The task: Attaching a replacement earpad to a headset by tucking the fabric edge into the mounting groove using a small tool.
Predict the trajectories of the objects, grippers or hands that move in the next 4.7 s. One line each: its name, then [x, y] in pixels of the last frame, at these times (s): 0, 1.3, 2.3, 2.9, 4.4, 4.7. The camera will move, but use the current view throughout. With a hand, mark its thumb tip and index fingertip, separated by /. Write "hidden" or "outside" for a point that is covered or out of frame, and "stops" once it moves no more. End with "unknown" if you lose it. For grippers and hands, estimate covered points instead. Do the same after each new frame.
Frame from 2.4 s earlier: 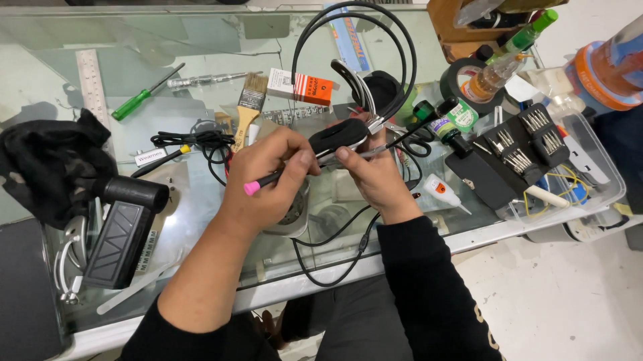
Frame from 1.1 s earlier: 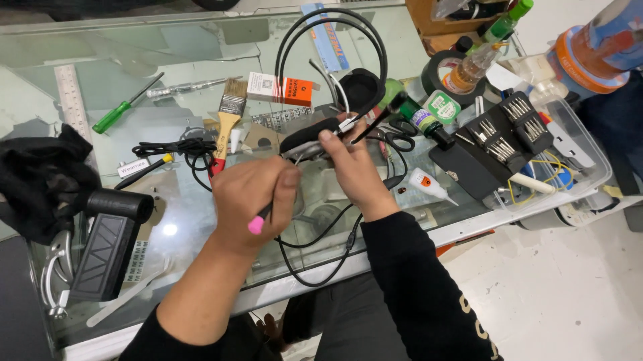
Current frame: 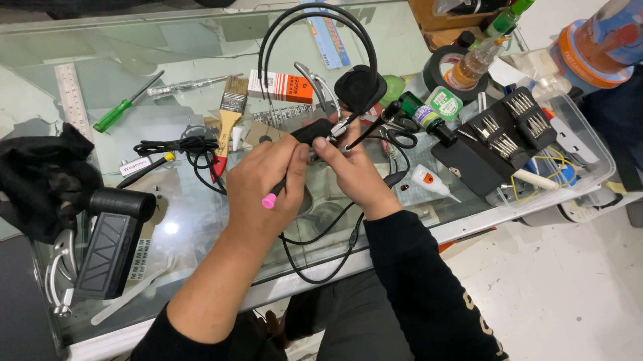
black and silver headset: [321, 105] [318, 110] [313, 113] [310, 110] [344, 91] [344, 92]
small black screwdriver with pink cap: [282, 183] [251, 179] [263, 184] [259, 201] [229, 156] [260, 156]
left hand: [298, 145]/[306, 168] [263, 137]/[293, 162] [283, 140]/[305, 173] [271, 157]/[291, 184] [238, 129]/[251, 124] [282, 145]/[281, 121]
right hand: [313, 140]/[324, 118] [301, 149]/[321, 120] [288, 166]/[321, 121] [291, 165]/[323, 124] [342, 135]/[347, 109] [353, 131]/[335, 92]

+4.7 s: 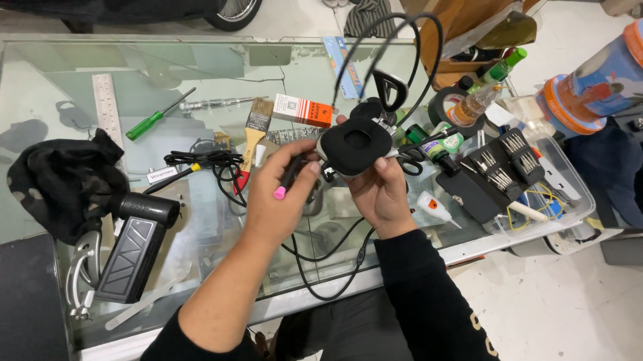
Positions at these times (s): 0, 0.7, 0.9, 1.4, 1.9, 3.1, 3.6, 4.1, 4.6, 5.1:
black and silver headset: [372, 122] [386, 131] [382, 137] [393, 154] [390, 153] [388, 166] [397, 163] [402, 163] [396, 162] [392, 160]
small black screwdriver with pink cap: [291, 173] [301, 178] [317, 190] [306, 190] [308, 186] [321, 198] [345, 179] [351, 162] [336, 164] [328, 159]
left hand: [313, 165]/[312, 143] [326, 176]/[309, 157] [330, 176]/[324, 168] [323, 174]/[333, 173] [332, 175]/[329, 160] [328, 182]/[339, 173] [355, 162]/[349, 157] [355, 154]/[351, 151] [342, 156]/[337, 152] [332, 153]/[329, 147]
right hand: [377, 157]/[360, 121] [370, 161]/[367, 130] [379, 151]/[358, 125] [383, 145]/[361, 136] [382, 142]/[359, 130] [371, 141]/[369, 141] [384, 132]/[378, 137] [385, 139]/[368, 129] [357, 140]/[360, 126] [344, 148]/[357, 130]

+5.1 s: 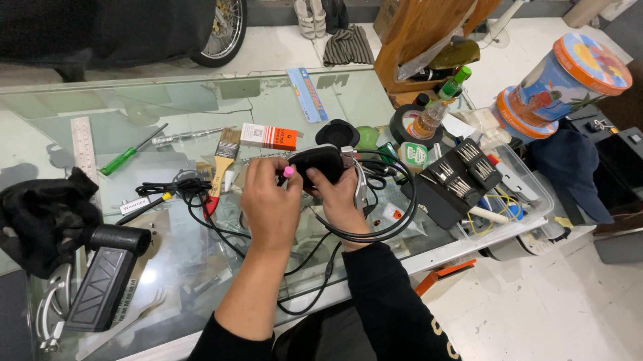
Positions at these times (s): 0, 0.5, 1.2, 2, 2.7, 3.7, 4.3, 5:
black and silver headset: [348, 174] [349, 175] [351, 178] [349, 175] [368, 172] [357, 174] stops
small black screwdriver with pink cap: [284, 178] [293, 178] [280, 177] [259, 171] [260, 190] [281, 244] [261, 237] [264, 231]
gray ear cup housing with speaker driver: [277, 210] [277, 210] [277, 210] [277, 210] [277, 210] [281, 217] [288, 228] [291, 233]
left hand: [289, 172]/[284, 167] [300, 175]/[296, 172] [299, 177]/[299, 161] [296, 176]/[283, 161] [235, 158]/[271, 159] [273, 241]/[289, 227] [274, 241]/[277, 230] [284, 227]/[287, 225]
right hand: [303, 167]/[317, 150] [307, 163]/[330, 148] [304, 163]/[331, 146] [330, 162]/[344, 150] [355, 157]/[340, 156] [336, 160]/[331, 153] [327, 155]/[335, 148] [322, 159]/[331, 148]

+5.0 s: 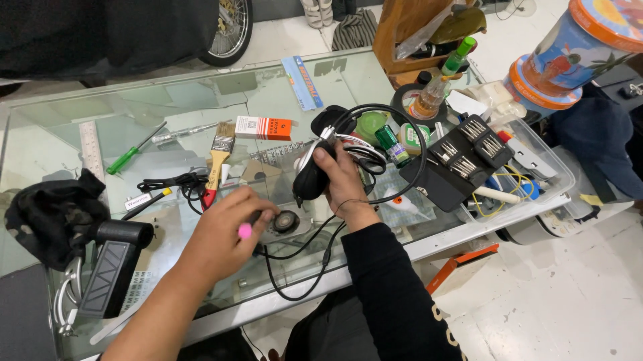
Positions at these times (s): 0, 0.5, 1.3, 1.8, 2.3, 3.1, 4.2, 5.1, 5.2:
black and silver headset: [348, 160] [338, 158] [326, 162] [336, 158] [338, 162] [343, 160] stops
small black screwdriver with pink cap: [253, 219] [240, 201] [265, 216] [281, 221] [262, 204] [259, 199] [266, 215] [262, 221] [266, 221]
left hand: [272, 214]/[276, 212] [259, 186]/[275, 178] [278, 213]/[285, 204] [291, 211]/[295, 199] [280, 193]/[293, 194] [275, 189]/[289, 192] [284, 204]/[295, 207] [283, 209]/[299, 201] [279, 212]/[301, 197]
right hand: [312, 145]/[327, 134] [314, 166]/[308, 149] [313, 156]/[303, 153] [303, 163]/[299, 150] [296, 171]/[312, 154] [301, 162]/[314, 151] [317, 145]/[321, 139] [340, 137]/[321, 149] [353, 134]/[324, 144]

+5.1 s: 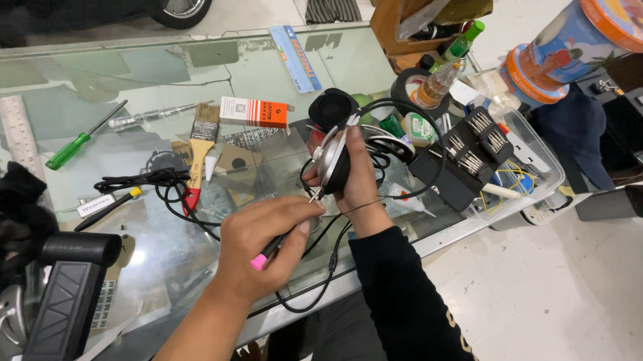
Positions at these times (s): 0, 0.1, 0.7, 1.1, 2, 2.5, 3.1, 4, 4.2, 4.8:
black and silver headset: [360, 155] [359, 156] [366, 156] [364, 157] [356, 151] [355, 153] [355, 153] [303, 127] [298, 136] [283, 126]
small black screwdriver with pink cap: [279, 239] [284, 239] [293, 229] [301, 231] [301, 261] [300, 233] [271, 201] [227, 183] [233, 187] [247, 220]
left hand: [304, 224]/[322, 212] [301, 228]/[323, 208] [304, 221]/[311, 203] [314, 212]/[313, 208] [310, 232]/[314, 234] [307, 211]/[313, 209] [295, 197]/[297, 174] [249, 166]/[251, 153] [256, 171]/[256, 159] [265, 243]/[263, 209]
right hand: [354, 130]/[327, 141] [371, 128]/[332, 136] [376, 129]/[331, 141] [363, 127]/[325, 146] [359, 123]/[316, 138] [358, 124]/[313, 144] [353, 136]/[327, 126] [306, 161]/[310, 129] [299, 169]/[311, 138] [302, 156]/[308, 147]

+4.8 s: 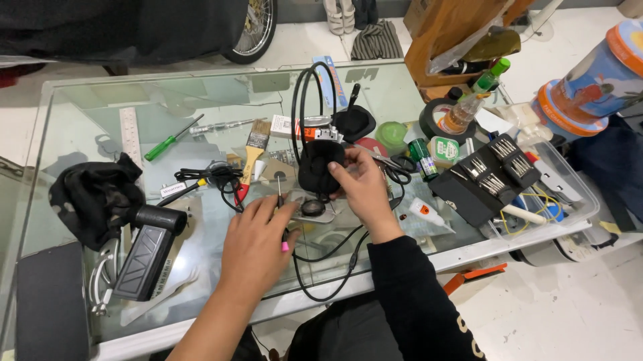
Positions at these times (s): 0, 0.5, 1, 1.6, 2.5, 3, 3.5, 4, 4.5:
black and silver headset: [320, 142] [310, 156] [301, 166] [288, 167] stops
small black screwdriver with pink cap: [281, 214] [242, 228] [209, 217] [195, 260] [228, 253] [230, 255] [228, 272] [223, 264] [225, 263]
gray ear cup housing with speaker driver: [311, 208] [284, 227] [258, 221] [237, 249] [255, 248] [257, 244] [273, 245] [247, 236] [248, 240]
left hand: [294, 235]/[295, 206] [252, 237]/[266, 226] [227, 215]/[229, 200] [212, 259]/[210, 237] [247, 245]/[241, 226] [250, 248]/[242, 225] [250, 256]/[246, 237] [243, 257]/[234, 236] [243, 258]/[236, 237]
right hand: [332, 164]/[338, 159] [334, 167]/[339, 157] [325, 174]/[324, 162] [264, 273]/[271, 255] [271, 237]/[265, 227] [273, 238]/[271, 227] [304, 216]/[291, 222] [265, 242]/[265, 235] [255, 257]/[263, 234]

